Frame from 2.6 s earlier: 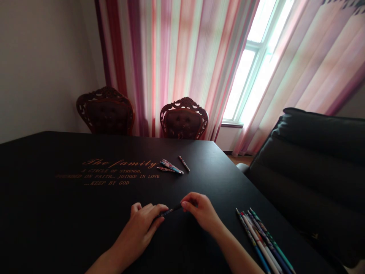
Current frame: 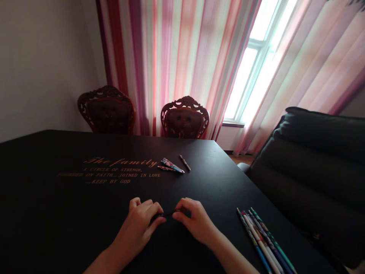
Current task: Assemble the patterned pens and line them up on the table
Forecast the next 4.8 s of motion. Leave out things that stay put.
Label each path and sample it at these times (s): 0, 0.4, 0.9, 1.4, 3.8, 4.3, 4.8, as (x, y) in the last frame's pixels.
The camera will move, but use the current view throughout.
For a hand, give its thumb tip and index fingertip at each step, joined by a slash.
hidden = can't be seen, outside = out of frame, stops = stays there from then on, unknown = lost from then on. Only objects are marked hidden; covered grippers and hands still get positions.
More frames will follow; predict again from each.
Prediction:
dark blue patterned pen: (167, 215) (166, 213) (161, 215) (209, 184) hidden hidden hidden
light blue patterned pen: (169, 164) (169, 164) (169, 164) (169, 164) hidden hidden (164, 208)
left hand: (164, 218)/(162, 217) (162, 213)/(162, 204) (128, 189)/(148, 180) (131, 188)/(143, 180) unknown
right hand: (173, 214)/(176, 217) (174, 213)/(174, 209) (172, 215)/(173, 212) (222, 193)/(222, 192) unknown

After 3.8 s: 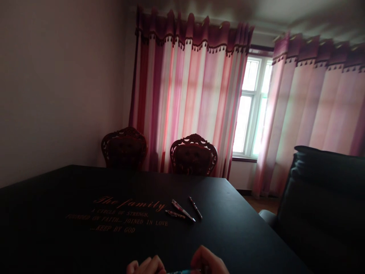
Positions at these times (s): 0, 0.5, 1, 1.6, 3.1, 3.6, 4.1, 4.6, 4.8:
light blue patterned pen: hidden hidden outside (163, 264) hidden (173, 265) stops
light blue pen grip section: hidden hidden outside (213, 248) outside outside outside outside (209, 248)
thin ink refill: hidden hidden hidden (199, 262) (187, 265) stops

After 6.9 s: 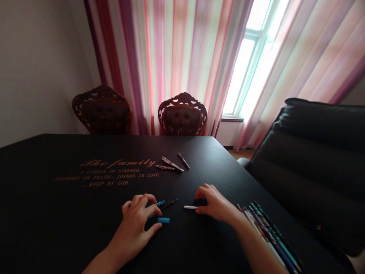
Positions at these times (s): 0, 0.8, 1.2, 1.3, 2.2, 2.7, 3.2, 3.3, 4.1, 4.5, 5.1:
light blue pen grip section: (164, 220) (163, 210) (165, 214) (165, 214) (163, 215) (191, 191) (189, 193) (187, 195) (181, 199) (187, 194) (177, 202)
thin ink refill: (169, 204) (169, 204) (169, 204) (169, 204) (169, 204) (165, 209) (168, 206) (168, 206) (167, 205) (174, 198) hidden
left hand: (158, 223)/(160, 216) (159, 213)/(157, 213) (163, 218)/(160, 218) (162, 217)/(160, 219) (163, 219)/(158, 220) (150, 215)/(152, 216) (154, 213)/(154, 214) (155, 214)/(154, 215) (153, 212)/(154, 203) (148, 207)/(149, 207) (158, 208)/(156, 209)
right hand: (198, 210)/(196, 201) (182, 209)/(181, 207) (177, 210)/(182, 208) (175, 212)/(180, 211) (166, 219)/(169, 214) (194, 186)/(195, 186) (192, 189)/(192, 189) (190, 192)/(190, 191) (185, 200)/(184, 197) (191, 194)/(190, 192) (181, 202)/(181, 200)

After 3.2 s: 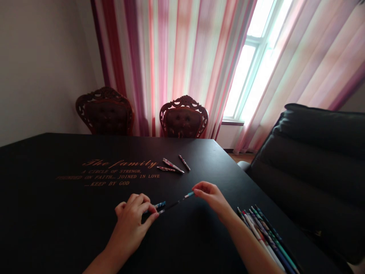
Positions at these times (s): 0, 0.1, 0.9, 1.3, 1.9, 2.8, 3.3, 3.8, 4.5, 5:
light blue patterned pen: (159, 205) (159, 205) (155, 207) (158, 205) (165, 207) (164, 207) (164, 206) (157, 211) (279, 219) hidden
light blue pen grip section: (190, 194) (189, 196) (182, 200) (188, 195) (179, 203) (178, 205) (176, 204) (172, 207) (296, 233) hidden
thin ink refill: (171, 206) (171, 206) (169, 205) (176, 198) hidden hidden hidden hidden hidden hidden
left hand: (156, 213)/(155, 214) (157, 214)/(156, 215) (155, 212)/(156, 204) (150, 208)/(151, 208) (159, 209)/(158, 210) (159, 208)/(155, 209) (154, 199)/(154, 197) (126, 188)/(146, 183) (138, 190)/(147, 187) (138, 191)/(147, 190)
right hand: (193, 190)/(193, 191) (191, 193)/(191, 193) (186, 201)/(185, 199) (192, 195)/(191, 193) (182, 203)/(183, 201) (181, 197)/(183, 212) (178, 205)/(179, 202) (172, 212)/(173, 209) (302, 233)/(300, 234) (235, 211)/(233, 209)

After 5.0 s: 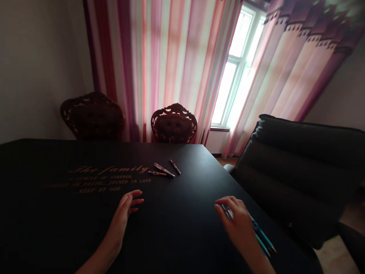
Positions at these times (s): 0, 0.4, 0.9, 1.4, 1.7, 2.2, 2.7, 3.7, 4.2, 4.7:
black and pink patterned pen: (158, 174) (158, 174) (151, 189) (157, 207) (159, 209) (160, 208) (160, 208) (152, 208) stops
black pen grip section: hidden hidden hidden (169, 206) (171, 207) (172, 206) (173, 205) (173, 206) (180, 202) (168, 215)
pink and white patterned pen: (163, 170) (163, 170) (161, 175) (163, 179) stops
left hand: (132, 194)/(140, 193) (135, 198)/(142, 194) (141, 204)/(143, 191) (150, 209)/(151, 209) (153, 211)/(153, 212) (152, 210)/(153, 212) (152, 210)/(153, 213) (152, 219)/(155, 213) (152, 222)/(153, 215) (159, 230)/(163, 215)
right hand: (218, 207)/(217, 205) (165, 180)/(162, 173) (163, 188)/(159, 188) (169, 200)/(172, 211) (171, 201)/(173, 207) (173, 203)/(173, 202) (171, 203)/(172, 203) (171, 209)/(171, 206) (176, 206)/(177, 205) (165, 215)/(167, 215)

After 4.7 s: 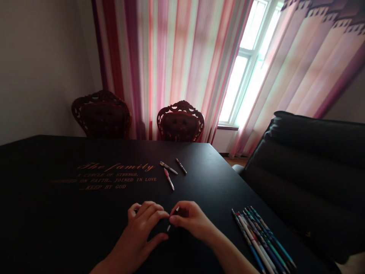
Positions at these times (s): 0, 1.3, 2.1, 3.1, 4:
black and pink patterned pen: (157, 210) (157, 210) (157, 212) (164, 210) (164, 208)
black pen grip section: (173, 218) (175, 214) (186, 204) (178, 207) (177, 206)
thin ink refill: hidden (162, 217) (169, 210) hidden hidden
left hand: (164, 233)/(168, 218) (156, 215)/(157, 209) (148, 213)/(150, 211) (155, 215)/(155, 213) (150, 204)/(153, 203)
right hand: (170, 218)/(172, 217) (175, 218)/(172, 212) (186, 208)/(183, 204) (177, 204)/(178, 213) (176, 205)/(177, 211)

